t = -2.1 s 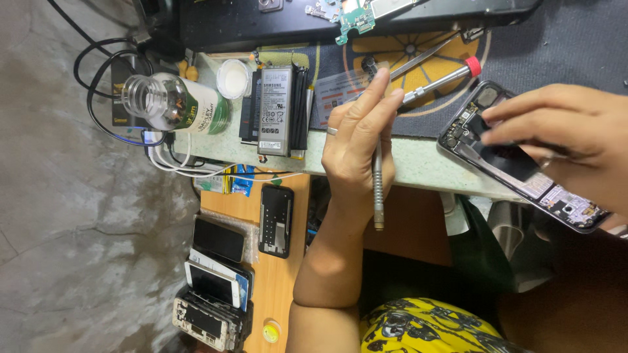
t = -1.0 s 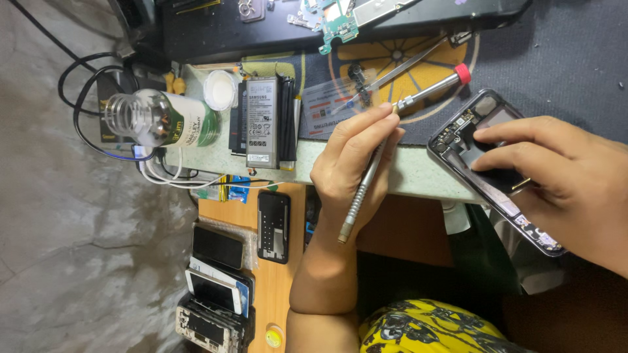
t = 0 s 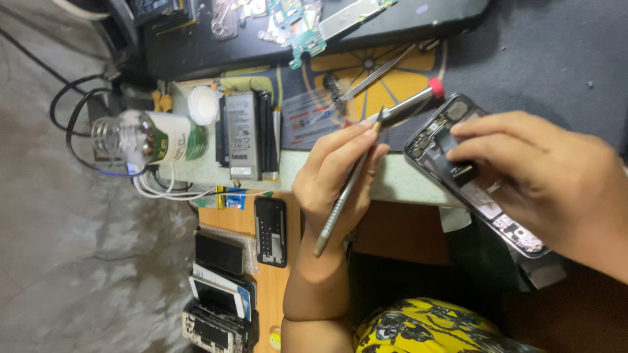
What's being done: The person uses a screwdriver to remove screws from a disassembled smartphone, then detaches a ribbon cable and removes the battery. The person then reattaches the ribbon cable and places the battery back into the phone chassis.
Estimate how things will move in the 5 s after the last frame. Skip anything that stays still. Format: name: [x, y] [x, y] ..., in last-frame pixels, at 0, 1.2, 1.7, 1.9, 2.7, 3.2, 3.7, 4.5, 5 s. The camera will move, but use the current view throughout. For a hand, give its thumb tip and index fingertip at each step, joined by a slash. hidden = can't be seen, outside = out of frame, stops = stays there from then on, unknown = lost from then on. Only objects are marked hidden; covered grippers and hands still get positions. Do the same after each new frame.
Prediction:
silver craft knife: [349, 184] [329, 191] [339, 189] [342, 181] [406, 135] [398, 154] [354, 218] [374, 244] [372, 264]
opened smartphone chassis: [479, 181] [487, 191] stops
black ribbon cable: [454, 165] [433, 106] [432, 105] [432, 105] [427, 107] [422, 106] [426, 107] [432, 108] [433, 107]
left hand: [385, 145]/[368, 131] [388, 186]/[378, 172] [392, 177]/[382, 167] [397, 172]/[386, 165] [416, 157]/[409, 148] [409, 165]/[409, 153] [389, 185]/[394, 181] [397, 194]/[397, 188] [398, 196]/[396, 194]
right hand: [480, 178]/[459, 149] [451, 131]/[442, 123] [452, 132]/[442, 121] [451, 132]/[444, 122] [448, 134]/[443, 123] [447, 134]/[447, 120] [447, 133]/[447, 122] [447, 133]/[441, 126] [448, 133]/[442, 126]

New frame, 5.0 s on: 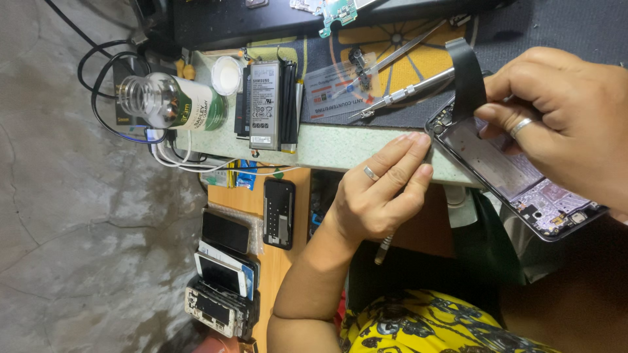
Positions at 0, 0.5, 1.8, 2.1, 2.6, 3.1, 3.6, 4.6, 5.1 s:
silver craft knife: [390, 236] [390, 239] [381, 183] [380, 166] [396, 232] [401, 241] [385, 195] [424, 183] [422, 190]
black ribbon cable: [468, 80] [470, 79] [491, 84] [484, 84] [491, 90] [490, 93] [463, 82] stops
left hand: [422, 171]/[421, 167] [426, 172]/[420, 169] [420, 169]/[423, 148] [419, 157]/[422, 141] [428, 172]/[432, 162] [430, 174]/[435, 161] [416, 157]/[411, 147] [433, 142]/[434, 129] [425, 140]/[428, 131]
right hand: [482, 108]/[475, 101] [481, 109]/[477, 101] [487, 126]/[482, 110] [486, 128]/[480, 112] [484, 126]/[481, 108] [485, 128]/[480, 107] [486, 114]/[469, 99] [487, 115]/[471, 100] [483, 110]/[467, 96]

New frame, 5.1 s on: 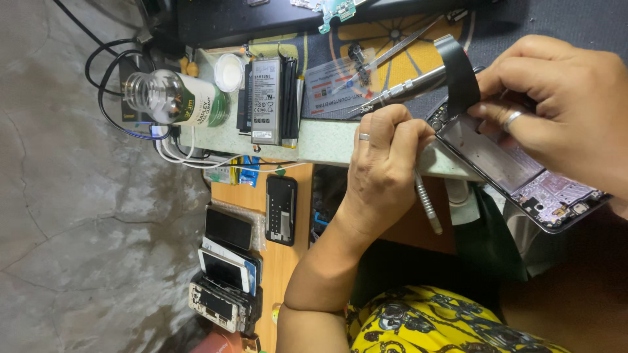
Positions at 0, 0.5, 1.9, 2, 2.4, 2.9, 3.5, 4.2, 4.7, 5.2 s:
silver craft knife: [420, 186] [429, 179] [430, 184] [429, 185] [425, 187] [420, 185] [412, 181] [429, 183] [421, 198] [416, 203]
opened smartphone chassis: [516, 160] [516, 160] [516, 160] [516, 160] [516, 160] [516, 160] [516, 160] [505, 169] [501, 167] [511, 167]
black ribbon cable: [460, 76] [456, 81] [451, 79] [449, 80] [444, 76] [456, 68] [464, 60] [471, 99] [467, 98] [473, 76]
left hand: [423, 137]/[425, 127] [432, 126]/[427, 119] [436, 126]/[433, 121] [436, 125]/[432, 120] [434, 134]/[433, 124] [433, 132]/[432, 125] [437, 134]/[436, 114] [437, 128]/[432, 123] [440, 149]/[437, 143] [426, 171]/[439, 157]
right hand: [480, 107]/[463, 92] [475, 109]/[466, 93] [486, 109]/[471, 89] [485, 109]/[471, 90] [479, 102]/[479, 84] [478, 100]/[475, 90] [480, 99]/[473, 90] [462, 125]/[459, 102] [457, 123]/[454, 102] [473, 116]/[460, 96]

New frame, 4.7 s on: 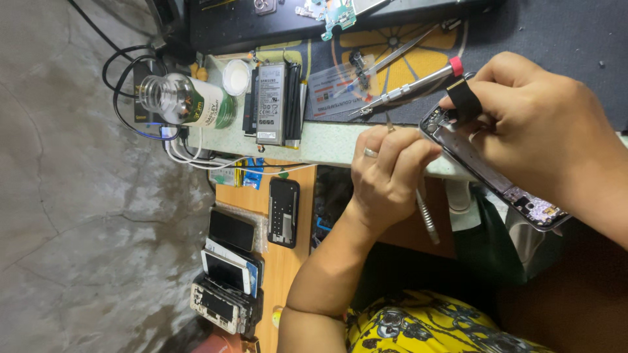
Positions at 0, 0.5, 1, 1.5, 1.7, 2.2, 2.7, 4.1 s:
silver craft knife: [419, 196] [414, 202] [383, 190] [411, 167] [413, 182] [400, 194] [413, 181] [411, 178]
opened smartphone chassis: [496, 167] [506, 167] [514, 161] [519, 165] [519, 165] [519, 165] [519, 165] [510, 158]
black ribbon cable: [464, 101] [471, 80] [441, 73] [442, 72] [439, 73] [440, 70] [444, 72] [490, 151]
left hand: [438, 149]/[435, 143] [425, 171]/[437, 157] [406, 151]/[412, 141] [418, 151]/[443, 131] [427, 151]/[443, 132] [436, 143]/[431, 139] [447, 147]/[424, 129] [428, 153]/[440, 136]
right hand: [455, 125]/[452, 104] [471, 118]/[459, 99] [468, 102]/[467, 93] [463, 102]/[468, 99] [463, 102]/[468, 101] [466, 101]/[471, 98] [468, 103]/[470, 93] [516, 146]/[487, 140]

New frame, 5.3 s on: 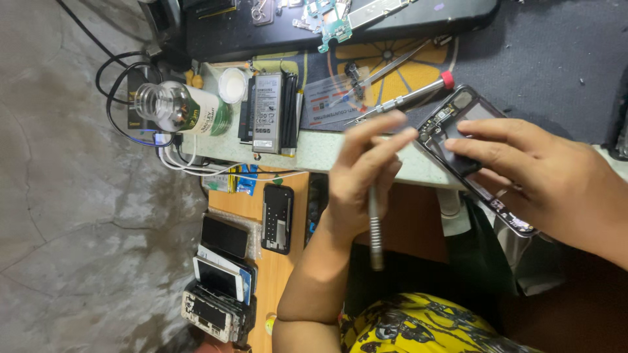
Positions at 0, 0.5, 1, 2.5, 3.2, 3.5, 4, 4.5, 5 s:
silver craft knife: [373, 196] [346, 159] [355, 151] [358, 158] [418, 175] [426, 173] [423, 179] [440, 169] [439, 171]
opened smartphone chassis: [486, 165] [479, 166] [488, 168] [485, 156] [493, 153] [494, 159] [496, 164] [503, 172] [505, 177]
black ribbon cable: [459, 152] [449, 151] [490, 111] [444, 140] [475, 128] [470, 127] [464, 124] [499, 116] [501, 119]
left hand: [402, 160]/[408, 130] [392, 128]/[393, 121] [403, 130]/[395, 119] [410, 136]/[399, 123] [453, 143]/[453, 97] [446, 136]/[447, 114] [446, 143]/[431, 137] [453, 129]/[439, 119] [449, 128]/[439, 118]
right hand: [484, 179]/[456, 143] [494, 181]/[465, 156] [493, 124]/[472, 117] [483, 171]/[460, 151] [508, 168]/[495, 140] [507, 173]/[487, 139] [522, 170]/[480, 135] [490, 114]/[491, 102] [492, 116]/[487, 101]

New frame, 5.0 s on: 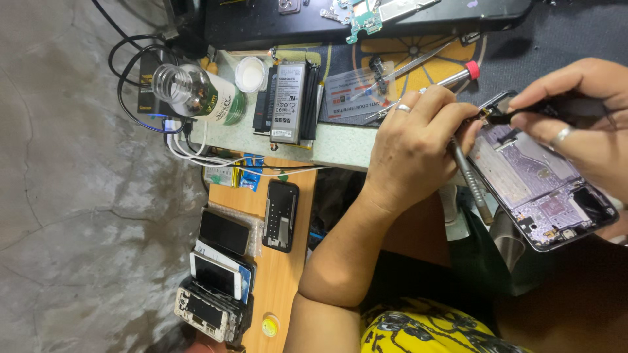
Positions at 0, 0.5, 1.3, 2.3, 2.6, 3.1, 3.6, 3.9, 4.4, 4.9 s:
silver craft knife: [464, 167] [434, 165] [418, 171] [376, 162] [376, 162] [377, 162] [379, 160] [384, 164] [431, 177] [435, 181]
opened smartphone chassis: [535, 175] [529, 169] [525, 169] [497, 135] [499, 131] [515, 135] [515, 135] [500, 135] [500, 156] [504, 161]
black ribbon cable: [554, 108] [562, 112] [534, 157] [488, 97] [489, 92] [537, 85] [539, 43] stops
left hand: [477, 124]/[469, 113] [461, 119]/[458, 108] [456, 124]/[454, 114] [419, 115]/[418, 107] [421, 115]/[420, 106] [421, 114]/[421, 109] [422, 113]/[421, 109] [419, 106]/[418, 97] [450, 136]/[434, 118] [455, 142]/[441, 114]
right hand: [520, 114]/[517, 99] [524, 116]/[512, 106] [509, 197]/[509, 139] [492, 147]/[486, 116] [493, 147]/[488, 111] [556, 106]/[544, 102] [564, 79]/[574, 59] [499, 130]/[500, 103] [492, 115]/[472, 97] [480, 115]/[464, 96]

